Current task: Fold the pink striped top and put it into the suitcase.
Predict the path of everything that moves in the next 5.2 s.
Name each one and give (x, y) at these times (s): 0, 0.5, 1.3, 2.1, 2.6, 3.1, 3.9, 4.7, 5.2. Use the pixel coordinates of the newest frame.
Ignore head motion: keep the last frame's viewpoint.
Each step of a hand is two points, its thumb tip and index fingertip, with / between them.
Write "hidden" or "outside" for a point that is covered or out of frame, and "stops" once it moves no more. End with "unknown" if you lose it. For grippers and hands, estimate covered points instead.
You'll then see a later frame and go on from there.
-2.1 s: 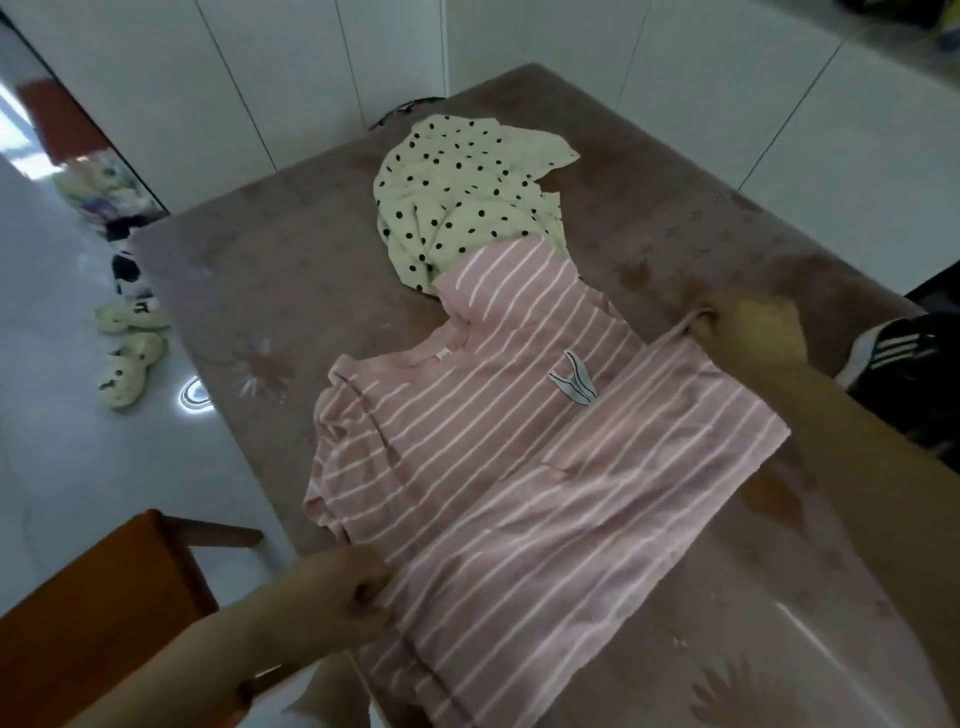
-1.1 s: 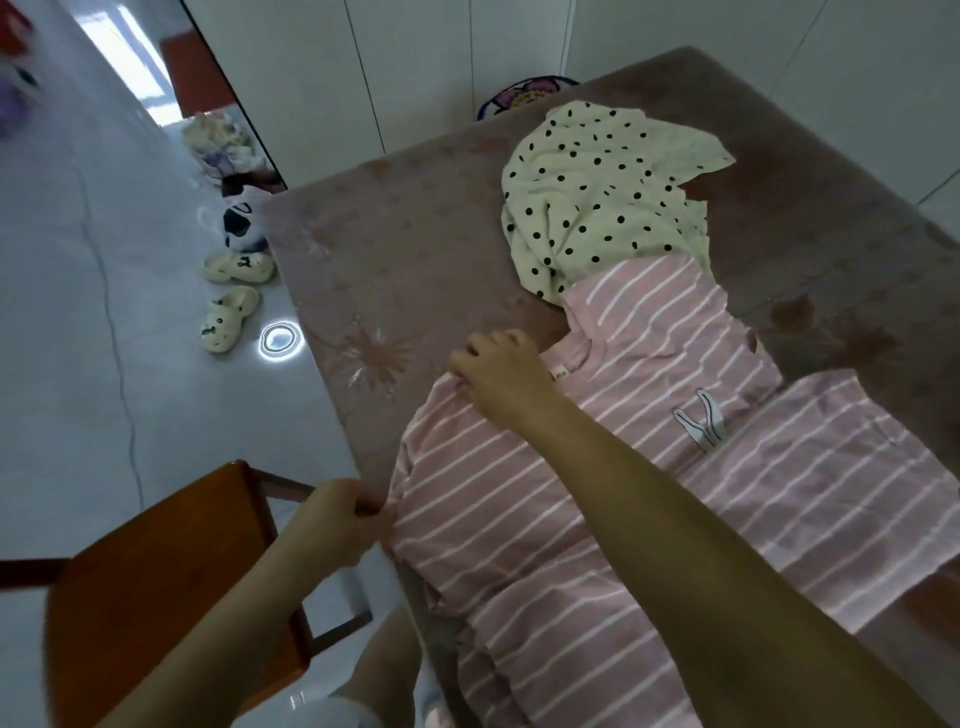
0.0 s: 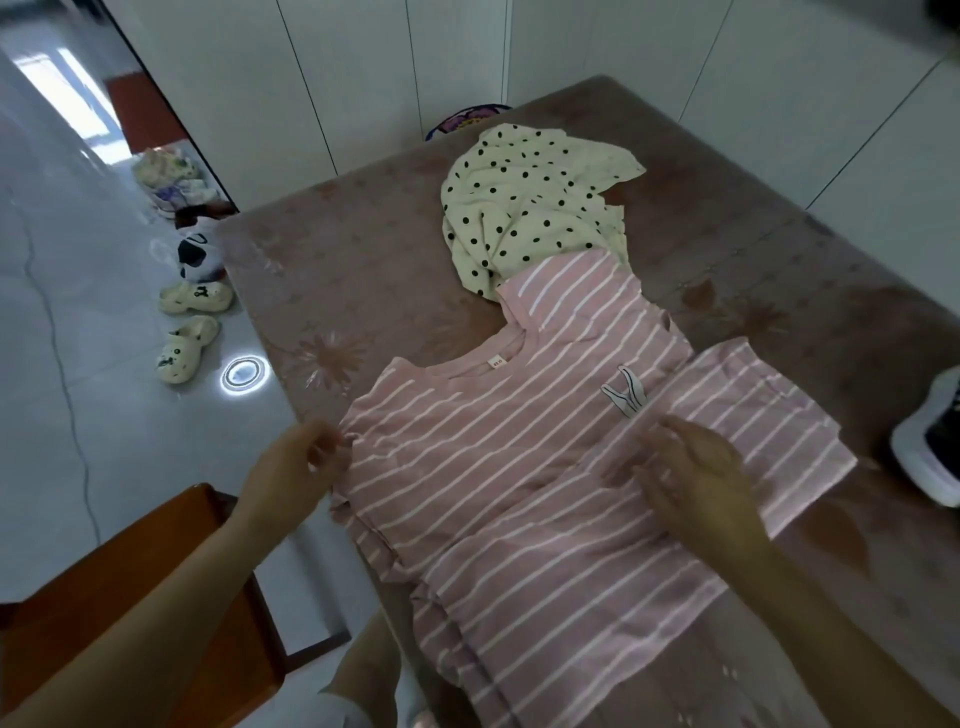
pink striped top: (578, 480) (583, 473) (578, 474) (568, 480) (561, 489) (596, 527) (548, 450) (555, 453) (536, 469)
left hand: (345, 451)/(346, 442) (361, 491)/(351, 475) (306, 496)/(294, 488) (551, 704)/(549, 629) unknown
right hand: (643, 466)/(643, 430) (362, 538)/(384, 538) (369, 555)/(383, 557) (757, 551)/(743, 464) (838, 506)/(801, 489) (870, 417)/(859, 426) (608, 366)/(614, 323) (495, 613)/(481, 546) (463, 609)/(440, 594)

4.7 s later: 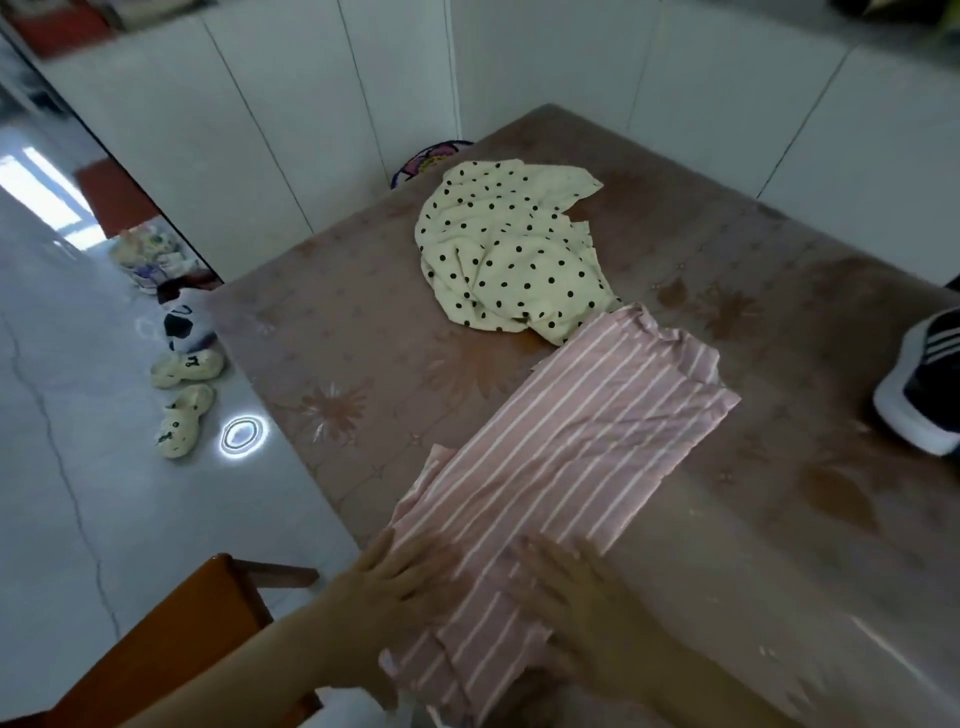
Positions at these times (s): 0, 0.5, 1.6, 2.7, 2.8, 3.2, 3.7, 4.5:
pink striped top: (562, 465) (548, 484) (573, 476) (537, 529) (544, 526) (541, 521) (538, 519) (561, 652)
left hand: (400, 703)/(445, 580) (410, 562)/(432, 579) (444, 563)/(522, 477) (543, 430)/(527, 428) (554, 411)/(535, 411) (549, 513)/(578, 473) (538, 500)/(552, 430) (556, 623)/(566, 516)
right hand: (531, 632)/(507, 568) (500, 634)/(475, 623) (501, 652)/(551, 539) (643, 505)/(644, 520) (658, 499)/(661, 512) (561, 512)/(597, 477) (566, 521)/(645, 504) (619, 687)/(707, 679)

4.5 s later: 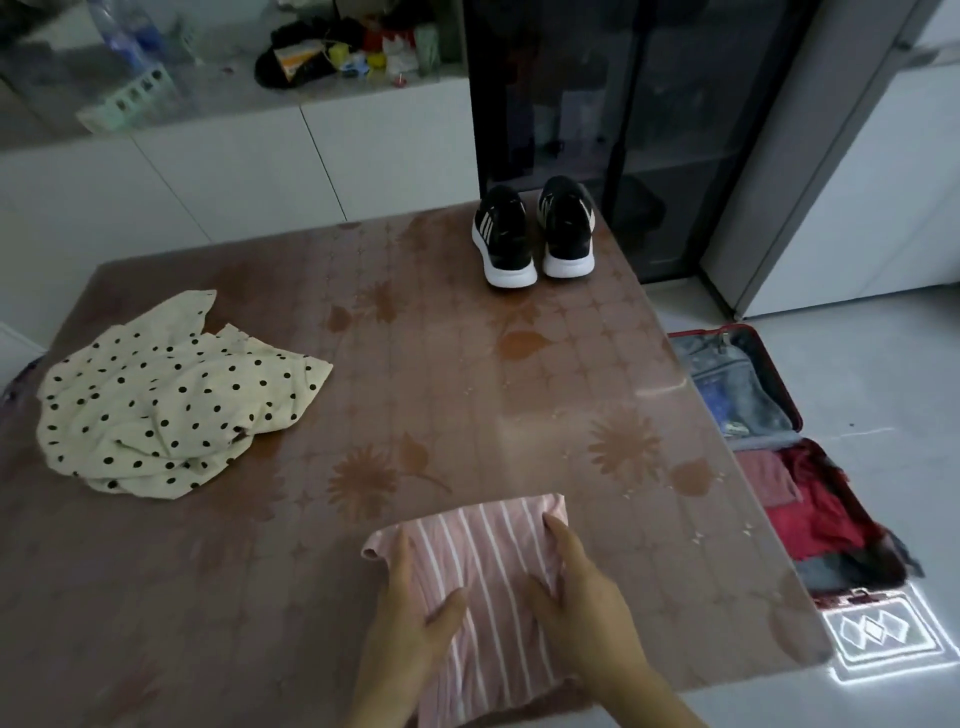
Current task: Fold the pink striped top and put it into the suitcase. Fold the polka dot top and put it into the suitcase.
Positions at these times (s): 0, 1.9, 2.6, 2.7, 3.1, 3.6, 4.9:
pink striped top: (483, 600) (719, 522) (690, 544) (690, 543) (715, 530) (715, 530) hidden
left hand: (465, 589)/(404, 520) (697, 526)/(670, 490) (708, 579)/(677, 535) (708, 577)/(677, 533) (740, 538)/(697, 497) (813, 427)/(781, 382) (293, 457)/(242, 421)
right hand: (524, 569)/(553, 503) (743, 524)/(737, 488) (710, 574)/(693, 528) (709, 571)/(691, 528) (743, 512)/(730, 511) (821, 430)/(830, 371) (424, 472)/(405, 415)

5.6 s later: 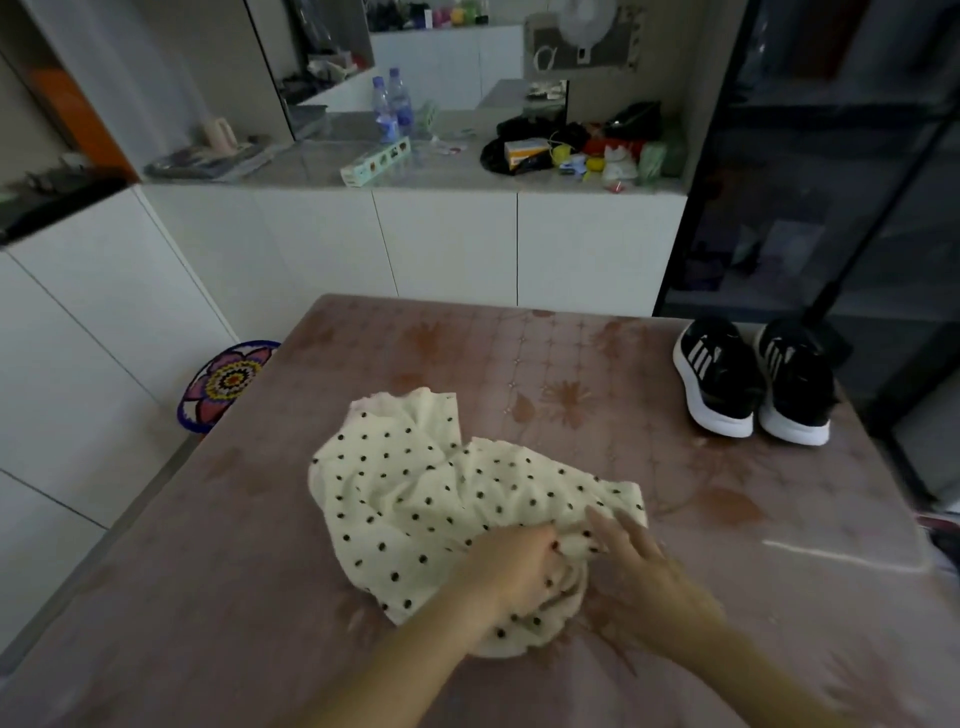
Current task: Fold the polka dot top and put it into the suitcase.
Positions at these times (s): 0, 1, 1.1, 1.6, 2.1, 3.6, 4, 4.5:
cream polka dot top: (450, 510) (720, 607) (720, 607) (731, 582) (791, 567) outside (761, 601) (705, 594)
left hand: (557, 548)/(554, 547) (606, 459)/(597, 436) (641, 529)/(631, 510) (625, 517)/(610, 542) (625, 461)/(622, 467) (772, 226)/(690, 280) (606, 359)/(581, 358) (546, 542)/(515, 505)
right hand: (587, 597)/(586, 510) (853, 539)/(877, 506) (785, 606)/(791, 563) (842, 610)/(833, 614) (956, 509)/outside outside (908, 363)/(899, 377) (835, 585)/(837, 530)

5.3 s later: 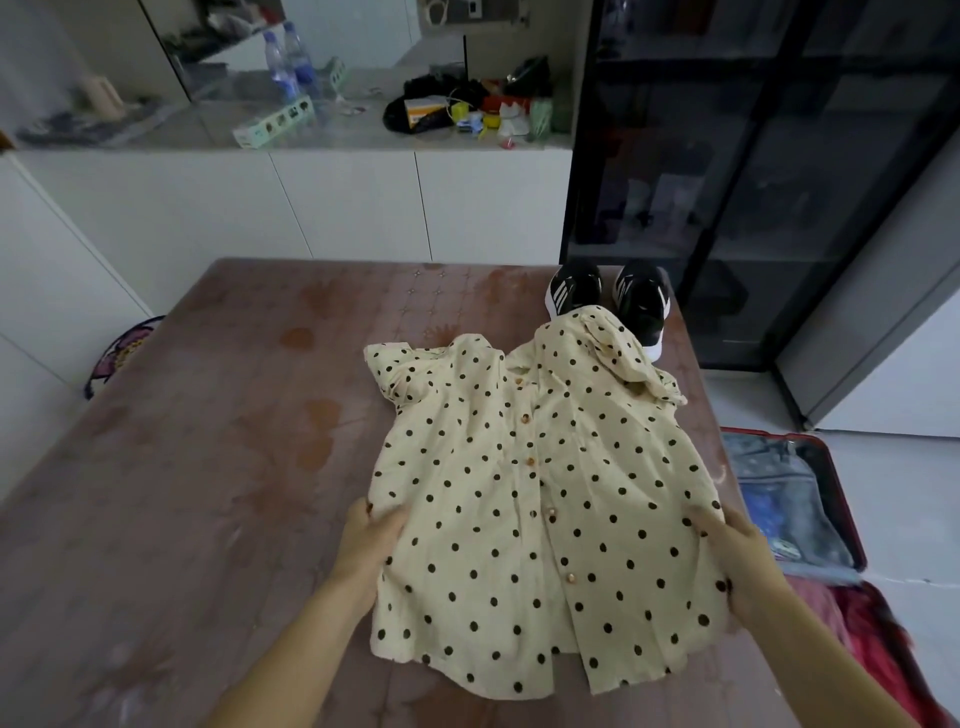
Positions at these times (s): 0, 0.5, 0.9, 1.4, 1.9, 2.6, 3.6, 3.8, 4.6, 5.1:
cream polka dot top: (537, 495) (539, 511) (547, 514) (548, 522) (539, 512) stops
left hand: (416, 499)/(397, 495) (394, 569)/(384, 542) (528, 632)/(524, 631) (564, 652)/(552, 653) (545, 540)/(535, 521) (536, 532)/(536, 549) (534, 539)/(539, 540) (539, 540)/(540, 539) (540, 542)/(543, 545) (536, 534)/(538, 549)
right hand: (683, 505)/(682, 504) (677, 589)/(686, 564) (585, 637)/(599, 636) (568, 662)/(585, 666) (563, 536)/(546, 536) (548, 545)/(541, 546) (540, 543)/(543, 561) (551, 548)/(546, 550) (554, 543)/(550, 546) (553, 540)/(547, 543)

